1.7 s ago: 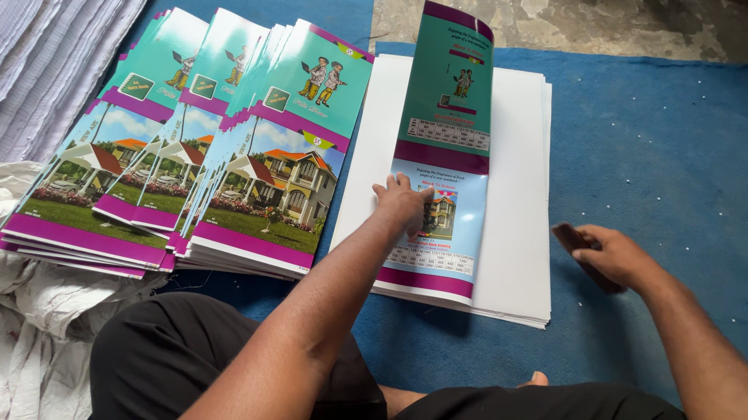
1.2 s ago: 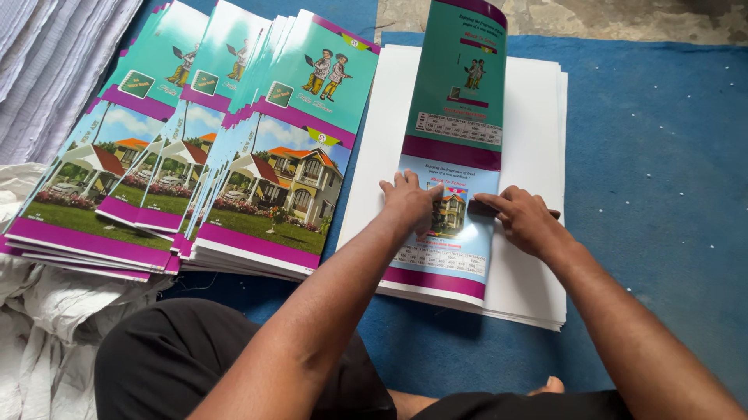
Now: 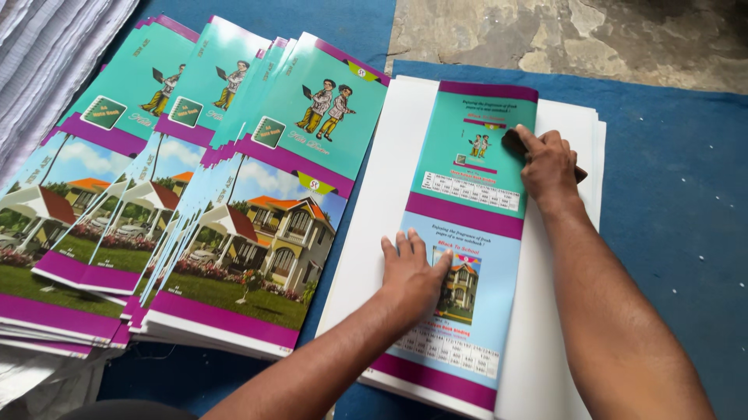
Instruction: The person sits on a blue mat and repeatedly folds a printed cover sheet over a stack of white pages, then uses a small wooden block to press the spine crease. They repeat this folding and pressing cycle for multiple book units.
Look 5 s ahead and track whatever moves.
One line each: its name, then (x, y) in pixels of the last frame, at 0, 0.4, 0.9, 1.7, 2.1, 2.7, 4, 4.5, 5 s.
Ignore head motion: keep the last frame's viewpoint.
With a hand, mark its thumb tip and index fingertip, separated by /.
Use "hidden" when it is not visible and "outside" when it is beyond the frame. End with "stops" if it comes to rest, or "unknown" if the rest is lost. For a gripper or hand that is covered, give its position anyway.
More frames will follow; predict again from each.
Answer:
dark wooden block: (542, 156) (542, 125) (531, 130) (526, 228) (523, 297) (514, 384) hidden (696, 395) (696, 395)
printed notebook cover sheet: (463, 222) (462, 220) (458, 223) (460, 215) (463, 216) (463, 223) (447, 214) (434, 205) (352, 177)
left hand: (432, 282)/(449, 248) (428, 289)/(444, 247) (426, 296)/(443, 248) (420, 312)/(449, 247) (422, 287)/(447, 239) (421, 282)/(446, 239) (477, 310)/(461, 259) (423, 289)/(423, 240) (304, 229)/(280, 183)
right hand: (532, 157)/(518, 131) (533, 125)/(532, 93) (525, 133)/(521, 106) (514, 226)/(497, 199) (510, 292)/(486, 265) (514, 381)/(481, 370) (614, 327)/(641, 302) (564, 324)/(596, 313) (562, 326)/(595, 315)

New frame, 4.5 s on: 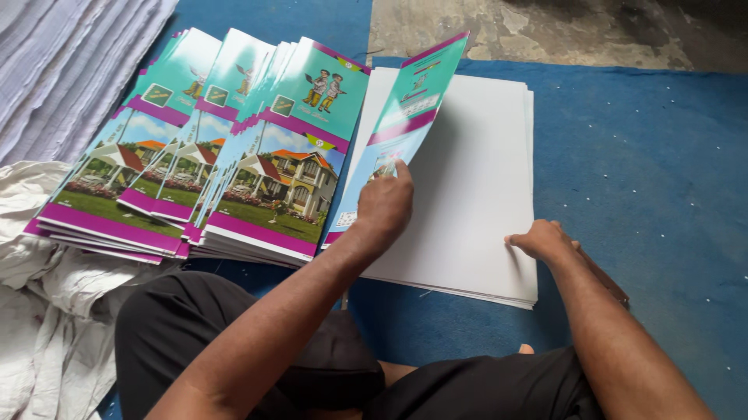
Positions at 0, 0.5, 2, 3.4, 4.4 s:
printed notebook cover sheet: (400, 133) (344, 119) (297, 133) (244, 116) (267, 121)
stack of folded notebook covers: (276, 149) (276, 149) (273, 154) (219, 142) (230, 137)
left hand: (395, 191)/(394, 159) (313, 153)/(297, 124) (258, 193)/(196, 174) (216, 168)/(219, 150) (335, 207)/(327, 186)

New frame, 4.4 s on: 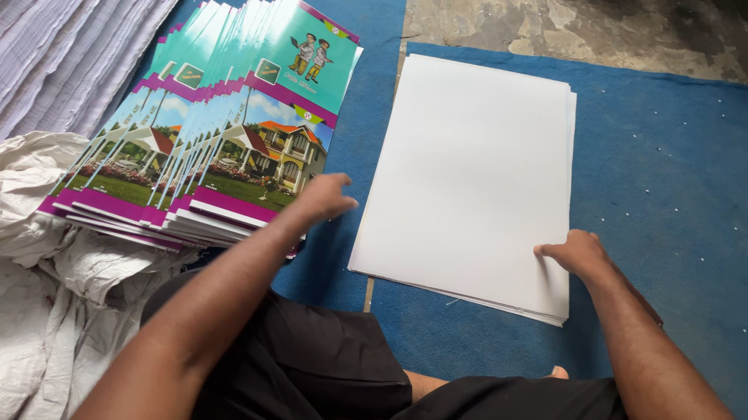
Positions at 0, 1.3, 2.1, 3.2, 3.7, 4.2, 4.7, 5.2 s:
printed notebook cover sheet: (473, 177) (477, 169) (483, 167) (475, 177) (478, 169) (494, 177) (483, 178) (495, 144)
left hand: (355, 203)/(348, 180) (379, 194)/(367, 200) (373, 180)/(365, 179) (376, 220)/(363, 222) (381, 205)/(378, 214) (393, 208)/(388, 196) (403, 209)/(397, 197) (407, 217)/(394, 205)
right hand: (537, 249)/(561, 244) (570, 218)/(573, 215) (575, 216)/(574, 204) (555, 230)/(559, 233) (572, 228)/(570, 227) (597, 205)/(595, 200) (527, 167)/(557, 152) (462, 192)/(479, 155)

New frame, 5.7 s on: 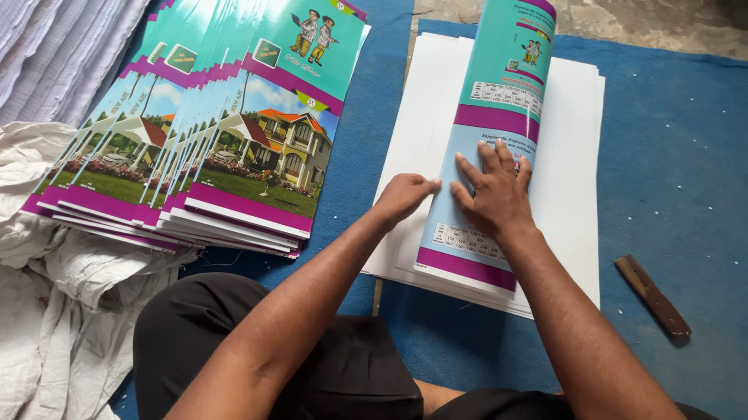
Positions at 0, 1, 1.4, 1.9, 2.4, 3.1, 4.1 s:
dark wooden block: (653, 297) (653, 297) (653, 297) (653, 297) (653, 297) hidden (628, 235)
printed notebook cover sheet: (494, 128) (485, 137) (486, 140) (477, 139) (476, 143) stops
left hand: (437, 185)/(431, 195) (417, 192)/(408, 177) (417, 190)/(411, 177) (421, 197)/(424, 197) (437, 232)/(438, 180) (438, 230)/(463, 178) (436, 227)/(456, 177)
right hand: (454, 188)/(461, 160) (459, 185)/(488, 144) (456, 186)/(486, 148) (473, 175)/(490, 142) (470, 183)/(488, 155) (494, 187)/(504, 162) (610, 247)/(608, 230)

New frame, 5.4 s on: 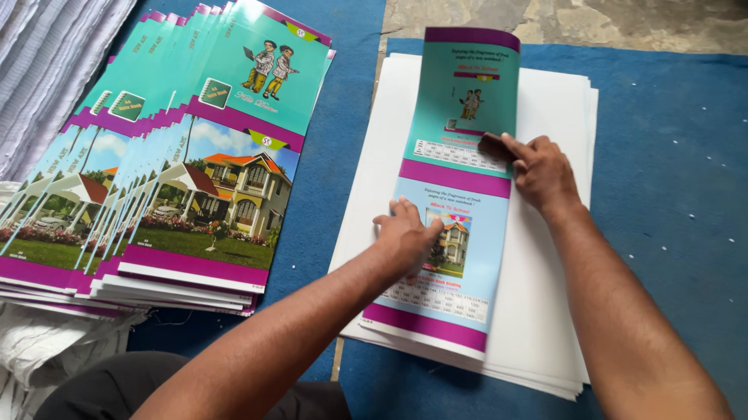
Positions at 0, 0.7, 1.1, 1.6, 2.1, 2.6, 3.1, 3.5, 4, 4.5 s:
dark wooden block: (514, 155) (526, 86) (527, 84) (518, 139) (511, 213) (501, 312) (507, 356) (605, 316) (678, 334) (690, 344)
printed notebook cover sheet: (453, 183) (453, 186) (453, 191) (455, 185) (455, 176) (454, 180) (456, 171) (459, 176) (445, 169) (440, 150)
left hand: (414, 281)/(439, 218) (414, 243)/(432, 214) (416, 243)/(432, 217) (424, 237)/(440, 218) (414, 260)/(433, 218) (420, 242)/(437, 217) (418, 249)/(434, 213) (496, 287)/(474, 235) (480, 280)/(461, 234) (441, 241)/(435, 212)
right hand: (516, 165)/(502, 140) (532, 98)/(536, 76) (531, 93)/(530, 74) (518, 145)/(511, 123) (514, 212)/(495, 188) (494, 297)/(471, 283) (521, 341)/(491, 330) (594, 307)/(577, 278) (673, 317)/(667, 298) (582, 290)/(614, 285)

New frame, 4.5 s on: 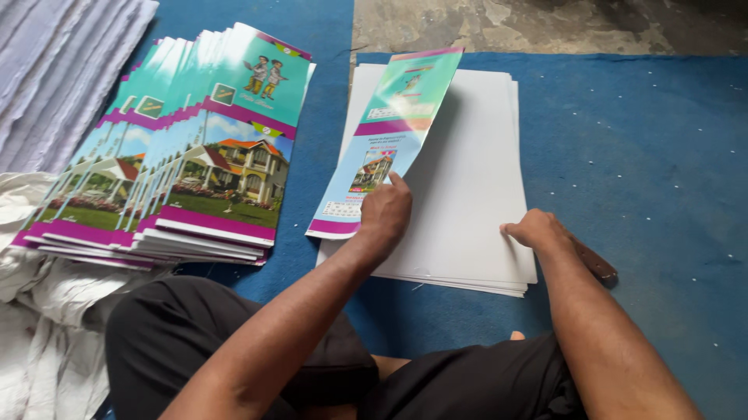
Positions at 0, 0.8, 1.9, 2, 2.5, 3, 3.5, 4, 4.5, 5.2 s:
printed notebook cover sheet: (390, 132) (293, 126) (254, 130) stops
printed notebook cover sheet: (456, 181) (456, 181) (412, 157) (415, 157) (427, 165) (427, 148) (395, 130) (394, 130) (394, 139) (392, 143)
left hand: (393, 193)/(388, 172) (241, 156)/(245, 154) (317, 195)/(317, 192) (326, 204)/(323, 194) (356, 220)/(351, 206) (350, 218)/(353, 218) (365, 193)/(372, 202) (377, 197)/(376, 209) (368, 205)/(346, 190) (358, 202)/(350, 190)
right hand: (503, 228)/(527, 225) (497, 233)/(545, 219) (507, 203)/(520, 191) (509, 201)/(524, 187) (513, 179)/(523, 169) (428, 186)/(428, 156) (382, 205)/(382, 182) (406, 176)/(425, 137) (400, 185)/(421, 146) (396, 188)/(419, 151)

